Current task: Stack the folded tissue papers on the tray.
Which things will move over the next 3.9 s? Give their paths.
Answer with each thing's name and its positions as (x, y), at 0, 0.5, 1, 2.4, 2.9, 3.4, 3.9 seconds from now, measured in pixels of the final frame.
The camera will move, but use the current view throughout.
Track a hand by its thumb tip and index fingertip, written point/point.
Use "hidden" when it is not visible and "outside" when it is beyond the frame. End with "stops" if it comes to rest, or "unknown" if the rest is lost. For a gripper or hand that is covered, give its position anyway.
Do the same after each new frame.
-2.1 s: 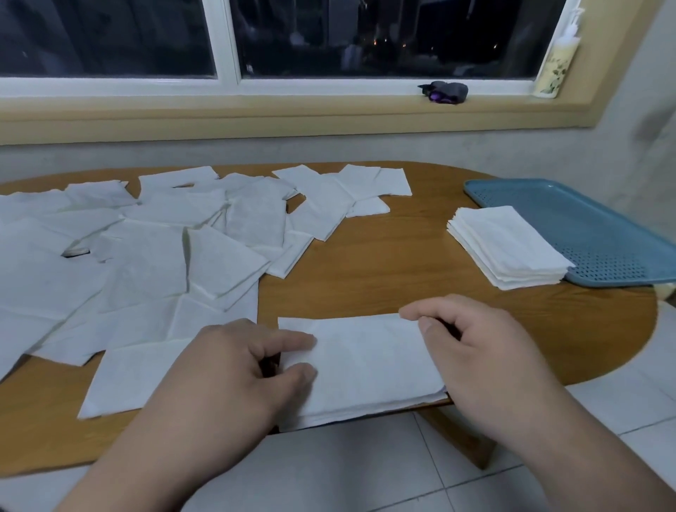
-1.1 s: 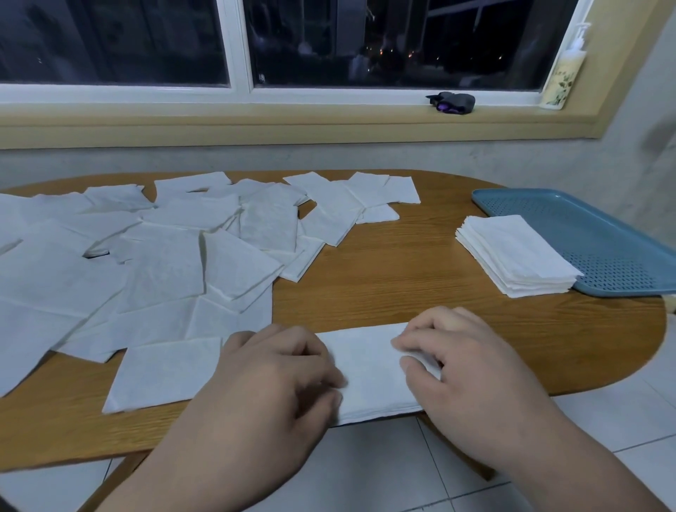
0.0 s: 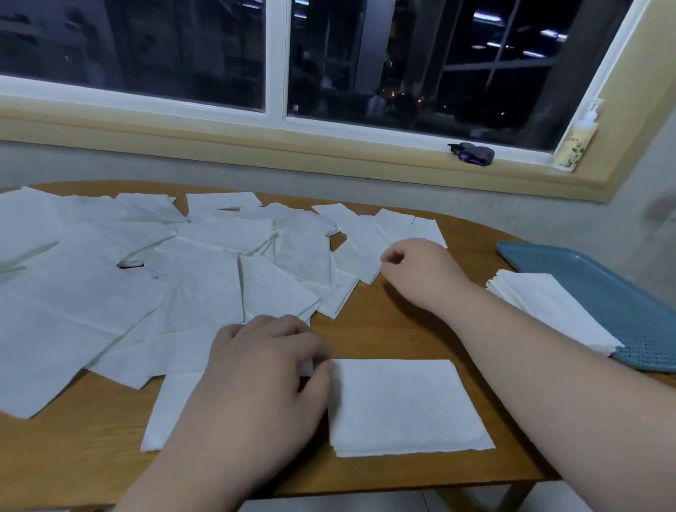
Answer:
folded white tissue: (365, 233) (357, 229) (370, 232) (426, 399) (443, 391) (506, 411) (445, 380)
left hand: (329, 359)/(336, 368) (315, 334)/(324, 347) (327, 338)/(335, 346) (393, 389)/(388, 346) (427, 428)/(420, 398) (443, 399)/(465, 374) (410, 381)/(390, 283)
right hand: (386, 260)/(379, 260) (364, 241)/(367, 250) (405, 234)/(399, 239) (493, 417)/(471, 394) (498, 402)/(501, 415) (510, 383)/(535, 336) (470, 349)/(453, 323)

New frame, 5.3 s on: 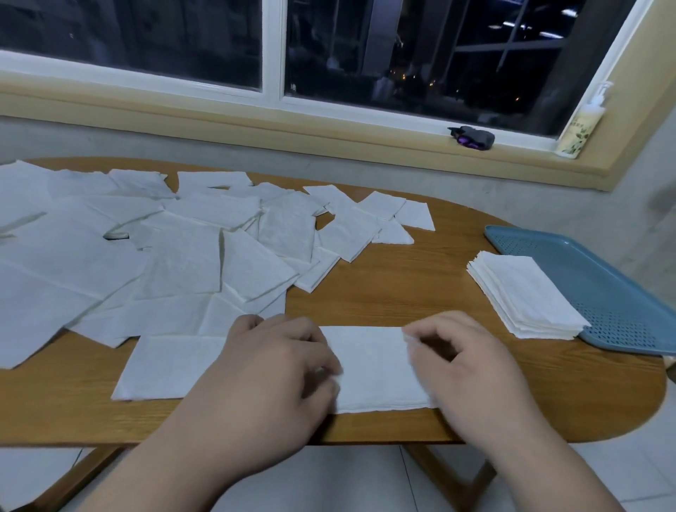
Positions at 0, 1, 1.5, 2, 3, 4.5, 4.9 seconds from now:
small stack of folded white tissues: (370, 375) (370, 375) (370, 375) (370, 375) (370, 375) (376, 375) (389, 375)
folded white tissue: (393, 232) (405, 260) (413, 303) (394, 339) (371, 354) (367, 366) (376, 366)
left hand: (342, 377)/(345, 377) (332, 368)/(333, 373) (336, 358)/(344, 292) (349, 332)/(360, 260) (322, 330)/(336, 316) (336, 376)/(344, 378) (343, 380)/(348, 384)
right hand: (411, 342)/(398, 339) (428, 281)/(418, 276) (467, 312)/(448, 316) (456, 323)/(447, 321) (429, 330)/(414, 319) (401, 360)/(387, 357) (410, 365)/(398, 358)

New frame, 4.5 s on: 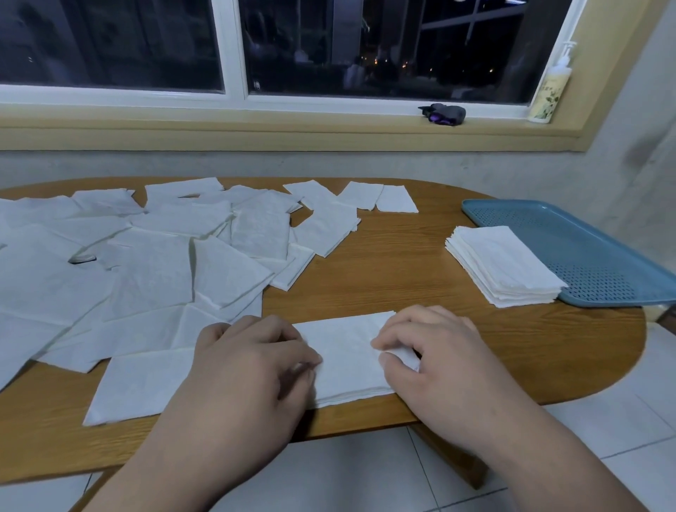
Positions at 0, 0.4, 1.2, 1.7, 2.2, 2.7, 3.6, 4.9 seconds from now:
small stack of folded white tissues: (346, 364) (359, 363) (336, 352) (336, 352) (336, 352) (336, 352) (336, 352) (355, 366)
folded white tissue: (346, 356) (355, 354) (352, 343) (352, 343) (352, 343) (352, 343) hidden hidden
folded white tissue: (396, 200) (396, 200) (396, 200) (390, 197) (393, 227) (364, 276) (344, 325) (354, 362)
left hand: (312, 371)/(323, 371) (319, 374)/(326, 377) (324, 368)/(331, 364) (310, 361)/(312, 362) (309, 360)/(311, 363) (312, 355)/(320, 313) (299, 324)/(309, 315) (360, 378)/(351, 384)
right hand: (378, 345)/(366, 344) (387, 349)/(377, 344) (390, 270)/(378, 275) (375, 217)/(387, 211) (401, 242)/(398, 242) (421, 286)/(406, 293) (389, 302)/(373, 298) (387, 347)/(374, 331)

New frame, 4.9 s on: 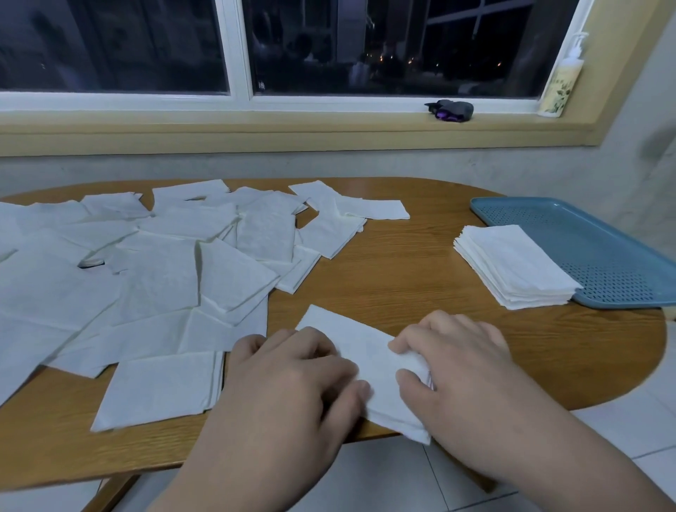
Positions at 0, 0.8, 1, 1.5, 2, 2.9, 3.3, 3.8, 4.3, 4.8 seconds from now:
small stack of folded white tissues: (361, 372) (450, 374) (500, 369) (558, 344) (576, 337) stops
folded white tissue: (361, 367) (448, 369) (497, 363) (554, 340) (576, 335) stops
folded white tissue: (375, 209) (375, 209) (375, 209) (375, 209) (375, 209) (371, 207) (382, 240) (363, 336) (366, 338) (363, 357)
left hand: (367, 385)/(358, 390) (399, 377)/(409, 374) (474, 393)/(475, 382) (550, 373)/(533, 366) (457, 373)/(440, 355) (313, 331)/(311, 344) (312, 333)/(310, 348) (333, 375)/(337, 348) (338, 370)/(339, 372) (339, 375)/(346, 359)
right hand: (395, 352)/(381, 335) (508, 352)/(466, 337) (549, 344)/(527, 341) (623, 324)/(590, 311) (488, 316)/(471, 322) (372, 224)/(386, 207) (386, 249)/(395, 256) (391, 348)/(383, 325) (391, 347)/(381, 348) (397, 343)/(398, 364)

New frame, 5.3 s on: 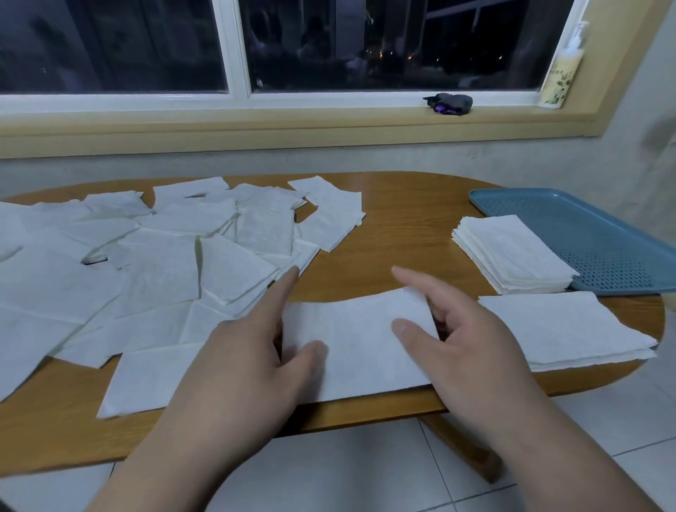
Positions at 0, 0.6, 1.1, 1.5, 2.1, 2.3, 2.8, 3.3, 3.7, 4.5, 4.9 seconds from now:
folded white tissue: (357, 346) (355, 357) (346, 361) (346, 361) (346, 361) (346, 361) (346, 361) (346, 361) (346, 361) hidden hidden
folded white tissue: (327, 227) (327, 227) (327, 227) (317, 226) (341, 243) (334, 294) (328, 316) (348, 335) (348, 342) (351, 355) (345, 350)
left hand: (324, 339)/(310, 259) (333, 376)/(334, 371) (325, 372)/(330, 361) (323, 366)/(327, 356) (313, 350)/(323, 333) (302, 331)/(281, 249) (297, 320)/(306, 269) (318, 331)/(316, 282) (292, 320)/(314, 322) (312, 349)/(319, 341) (324, 366)/(326, 364)
right hand: (394, 320)/(387, 269) (387, 335)/(374, 324) (348, 263)/(341, 259) (328, 238)/(326, 247) (362, 242)/(356, 253) (374, 294)/(362, 305) (390, 278)/(391, 240) (415, 306)/(385, 290) (409, 314)/(382, 307) (397, 329)/(382, 312) (393, 326)/(382, 314)

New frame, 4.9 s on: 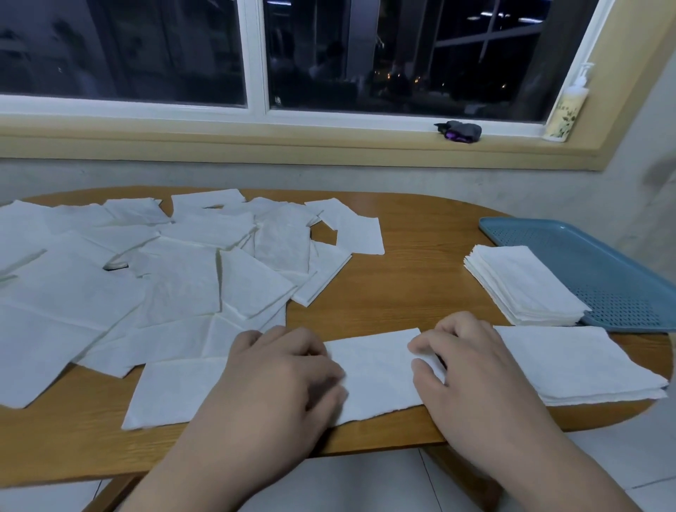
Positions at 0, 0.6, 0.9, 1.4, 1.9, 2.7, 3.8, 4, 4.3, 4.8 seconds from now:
folded white tissue: (360, 234) (357, 236) (378, 255) (381, 288) (378, 340) (371, 372) (378, 375) stops
folded white tissue: (332, 211) (332, 211) (332, 211) (332, 211) (332, 211) (332, 211) (355, 237) (379, 250) (368, 265) (372, 352)
left hand: (348, 389)/(347, 386) (343, 379)/(341, 376) (343, 373)/(344, 369) (345, 348)/(314, 261) (333, 354)/(352, 337) (330, 385)/(326, 383) (336, 386)/(342, 383) (336, 382)/(345, 373) (334, 378)/(342, 339) (333, 345)/(347, 282)
right hand: (413, 352)/(401, 338) (372, 254)/(371, 266) (400, 270)/(394, 275) (443, 290)/(431, 296) (443, 318)/(424, 289) (428, 346)/(404, 345) (373, 260)/(369, 264) (401, 269)/(393, 269) (411, 274)/(401, 283) (425, 320)/(410, 313)

